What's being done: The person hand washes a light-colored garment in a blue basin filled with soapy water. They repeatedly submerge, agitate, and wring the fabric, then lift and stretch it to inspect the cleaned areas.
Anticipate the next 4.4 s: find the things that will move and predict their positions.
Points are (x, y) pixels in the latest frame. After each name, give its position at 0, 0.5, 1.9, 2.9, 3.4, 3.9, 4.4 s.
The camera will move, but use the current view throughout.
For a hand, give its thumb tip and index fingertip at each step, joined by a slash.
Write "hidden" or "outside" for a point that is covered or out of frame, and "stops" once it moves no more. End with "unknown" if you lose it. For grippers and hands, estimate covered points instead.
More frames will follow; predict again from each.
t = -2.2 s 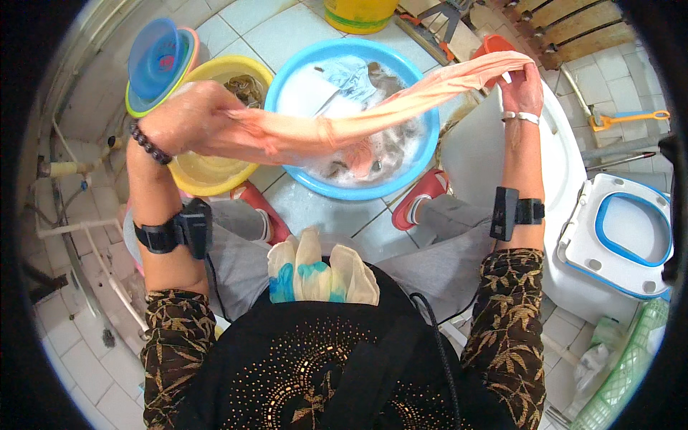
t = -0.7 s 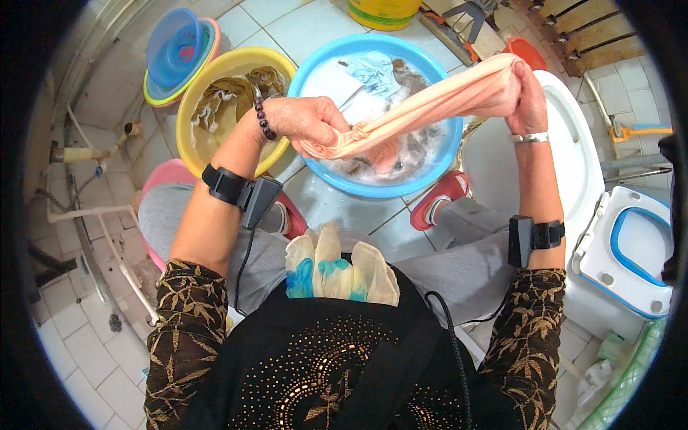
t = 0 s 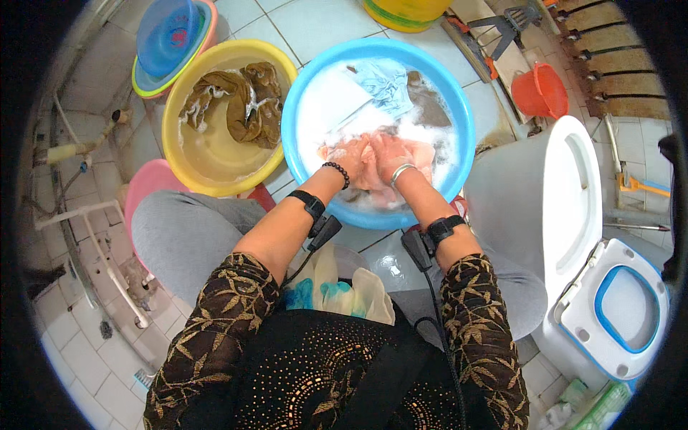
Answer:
peach-colored garment: (389, 163) (403, 165) (399, 173) (382, 172) (383, 168) (386, 164) (376, 149)
left hand: (368, 156)/(366, 142) (351, 176)/(351, 171) (362, 166)/(360, 163) (354, 131)/(373, 141) (379, 140)/(388, 134) (383, 132)/(395, 136) (364, 123)/(373, 120)
right hand: (377, 156)/(375, 142) (378, 174)/(379, 164) (372, 159)/(378, 152) (366, 152)/(370, 146) (367, 147)/(377, 151) (398, 113)/(394, 126) (400, 132)/(400, 124)

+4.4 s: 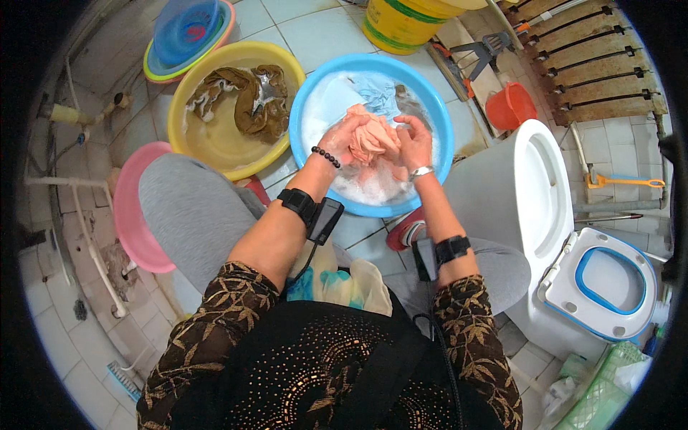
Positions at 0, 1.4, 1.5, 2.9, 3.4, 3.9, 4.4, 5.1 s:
peach-colored garment: (374, 141) (365, 142) (362, 144) (368, 148) (375, 157) (380, 156) (387, 149) (380, 168)
left hand: (366, 118)/(373, 117) (361, 118)/(364, 120) (362, 119)/(365, 120) (377, 130)/(380, 130) (374, 130)/(372, 130) (378, 120)/(382, 116) (361, 117)/(373, 126) (378, 137)/(385, 143)
right hand: (395, 127)/(395, 122) (382, 141)/(385, 131) (374, 144)/(378, 133) (394, 124)/(393, 138) (378, 127)/(381, 133) (396, 145)/(389, 138) (425, 125)/(424, 119) (381, 125)/(388, 132)

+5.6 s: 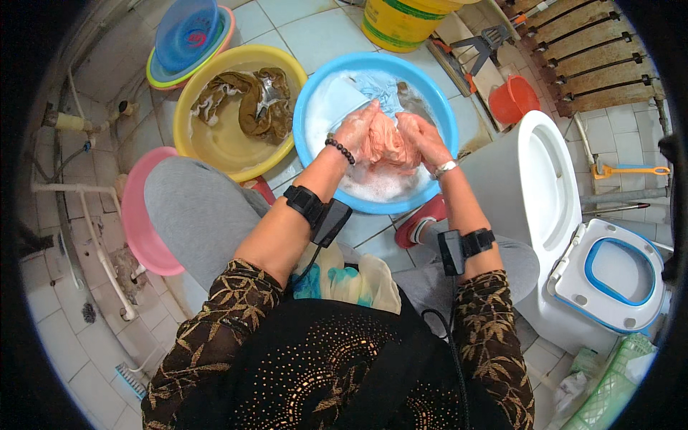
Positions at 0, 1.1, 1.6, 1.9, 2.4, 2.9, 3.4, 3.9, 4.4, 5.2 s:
peach-colored garment: (387, 144) (382, 143) (374, 158) (374, 155) (380, 148) (382, 169) (396, 149) (394, 142) (389, 161) (399, 153)
left hand: (376, 105)/(387, 113) (362, 110)/(379, 113) (375, 133)/(388, 136) (385, 135)/(400, 142) (367, 118)/(377, 120) (387, 144)/(400, 143) (391, 123)/(396, 123) (369, 119)/(377, 121) (377, 131)/(388, 135) (378, 140)/(381, 143)
right hand: (399, 123)/(397, 114) (390, 141)/(394, 117) (378, 134)/(382, 144) (378, 134)/(383, 139) (400, 136)/(399, 134) (386, 135)/(393, 148) (408, 125)/(405, 128) (421, 136)/(419, 122) (368, 138)/(373, 146) (428, 127)/(417, 122)

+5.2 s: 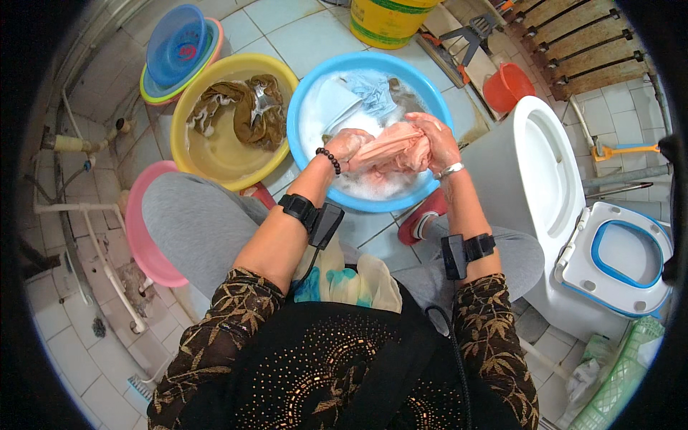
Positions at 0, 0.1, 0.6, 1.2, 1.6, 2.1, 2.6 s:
peach-colored garment: (393, 149) (388, 148) (377, 155) (384, 146) (375, 157) (381, 159) (388, 141)
left hand: (371, 138)/(376, 141) (368, 125)/(377, 132) (372, 127)/(380, 133) (368, 116)/(366, 114) (378, 125)/(386, 129) (368, 127)/(380, 132) (384, 112)/(395, 115)
right hand: (420, 121)/(409, 117) (410, 125)/(400, 116) (373, 132)/(377, 142) (405, 127)/(406, 119) (371, 135)/(379, 140) (364, 135)/(366, 145) (401, 111)/(394, 109)

